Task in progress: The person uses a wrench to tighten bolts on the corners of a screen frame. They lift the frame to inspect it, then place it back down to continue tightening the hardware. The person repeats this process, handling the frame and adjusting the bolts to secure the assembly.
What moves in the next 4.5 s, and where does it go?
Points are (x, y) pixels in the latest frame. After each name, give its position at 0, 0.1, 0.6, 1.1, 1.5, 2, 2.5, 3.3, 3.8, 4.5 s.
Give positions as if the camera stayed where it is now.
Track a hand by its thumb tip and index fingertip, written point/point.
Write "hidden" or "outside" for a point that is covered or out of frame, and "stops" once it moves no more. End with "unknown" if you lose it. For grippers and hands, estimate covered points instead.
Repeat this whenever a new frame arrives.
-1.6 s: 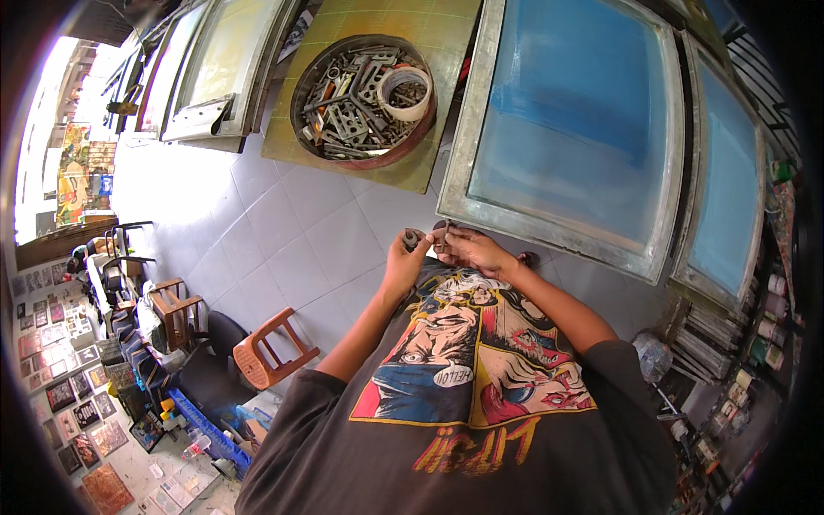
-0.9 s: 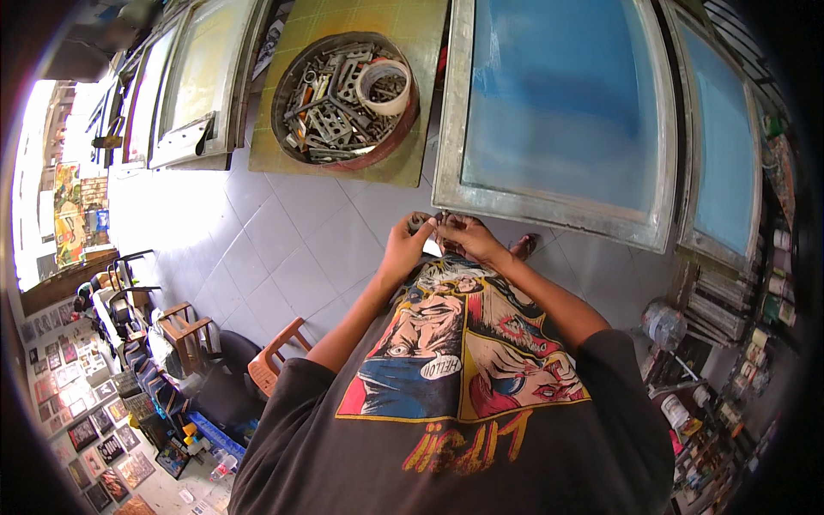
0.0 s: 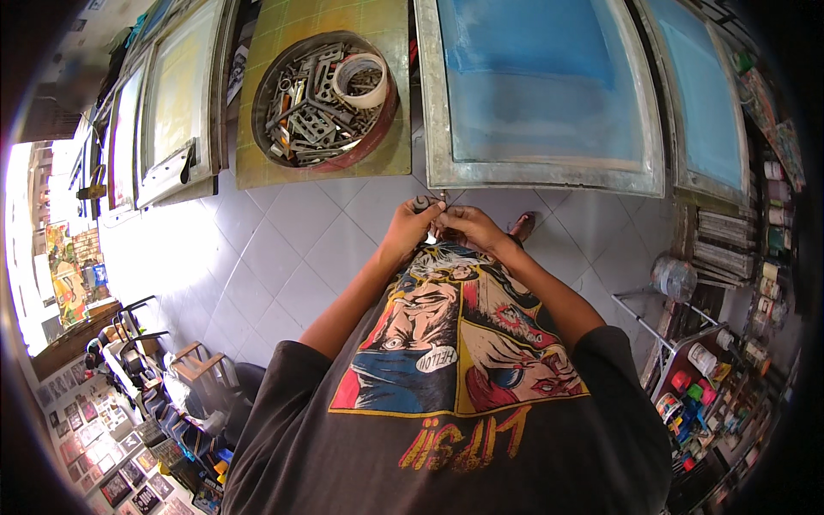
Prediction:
small metal wrench: (421, 206) (422, 206) (426, 203) (429, 201) (430, 200) (431, 200) (427, 200) (431, 201) (414, 207) (335, 143)
white cigarette: (431, 239) (432, 239) (432, 237) hidden hidden hidden hidden hidden (430, 235) (356, 150)
left hand: (444, 202)/(443, 212) (445, 202)/(444, 213) (452, 204)/(451, 207) (452, 202)/(453, 210) (454, 204)/(453, 209) (455, 205)/(454, 213) (453, 205)/(454, 209) (453, 205)/(455, 210) (434, 213)/(435, 217) (356, 151)/(346, 138)
right hand: (444, 214)/(435, 222) (444, 216)/(435, 224) (451, 213)/(443, 219) (449, 213)/(440, 220) (453, 216)/(443, 225) (456, 215)/(445, 222) (456, 210)/(445, 219) (449, 220)/(441, 221) (451, 223)/(436, 224) (605, 218)/(596, 207)

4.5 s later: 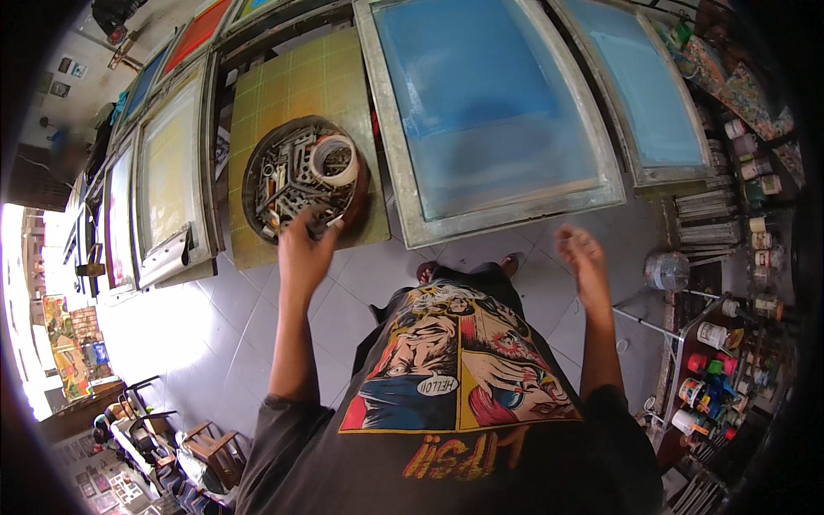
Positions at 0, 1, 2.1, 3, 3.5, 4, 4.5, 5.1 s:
large blue screen-printing frame: (487, 109) (494, 89) (176, 419) (152, 452) (108, 388) (95, 353) (82, 302) (87, 259)
small metal wrench: (317, 219) (376, 225) (326, 476) (257, 489) (161, 448) (127, 409) (91, 348) (84, 297)
left hand: (336, 224)/(326, 213) (393, 208)/(381, 229) (319, 469)/(326, 467) (251, 484)/(258, 483) (158, 444)/(160, 442) (125, 404)/(128, 405) (92, 343)/(93, 346) (85, 295)/(86, 296)
right hand: (572, 238)/(563, 231) (591, 156)/(592, 164) (247, 328)/(242, 317) (149, 395)/(153, 391) (122, 345)/(125, 344) (108, 324)/(111, 325) (97, 302)/(100, 303) (97, 272)/(104, 267)

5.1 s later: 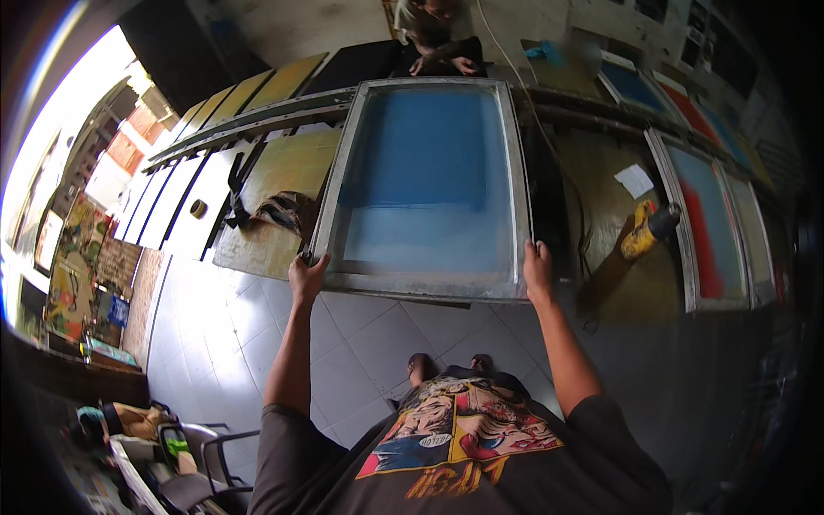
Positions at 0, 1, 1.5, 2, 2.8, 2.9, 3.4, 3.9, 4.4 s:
large blue screen-printing frame: (425, 184) (433, 192) (423, 154) (423, 154) (423, 154) (423, 154) hidden hidden hidden
small metal wrench: (306, 259) (312, 235) (482, 322) (649, 396) (628, 502) (656, 488) (756, 406) (765, 395) (772, 387)
white cigarette: hidden hidden (464, 337) hidden hidden hidden (760, 363) hidden (784, 321)
left hand: (326, 256)/(314, 260) (331, 235)/(316, 233) (463, 335)/(470, 354) (658, 383)/(653, 402) unknown
right hand: (528, 240)/(533, 241) (512, 229)/(528, 233) (549, 395)/(551, 378) (641, 418)/(633, 414) (624, 498)/(618, 498) (637, 489)/(632, 487) (753, 409)/(752, 408) (716, 447)/(714, 449) (771, 388)/(769, 391)

